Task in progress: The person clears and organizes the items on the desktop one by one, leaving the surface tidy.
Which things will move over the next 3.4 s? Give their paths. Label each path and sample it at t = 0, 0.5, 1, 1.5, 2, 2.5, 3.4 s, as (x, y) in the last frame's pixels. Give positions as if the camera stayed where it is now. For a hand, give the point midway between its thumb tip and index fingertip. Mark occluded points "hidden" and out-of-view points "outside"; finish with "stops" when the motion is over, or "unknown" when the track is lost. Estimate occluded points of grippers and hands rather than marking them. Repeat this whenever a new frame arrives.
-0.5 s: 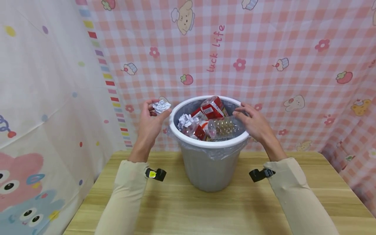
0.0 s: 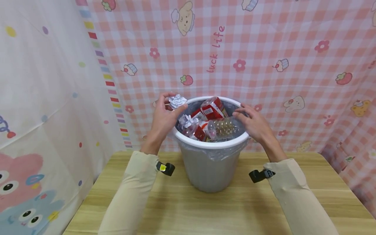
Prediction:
crumpled white paper ball: (177, 101) (184, 105) (186, 107) (186, 108) (192, 112) stops
left hand: (180, 101) (188, 104) (189, 106) (189, 106) (190, 105) (189, 105) (180, 104)

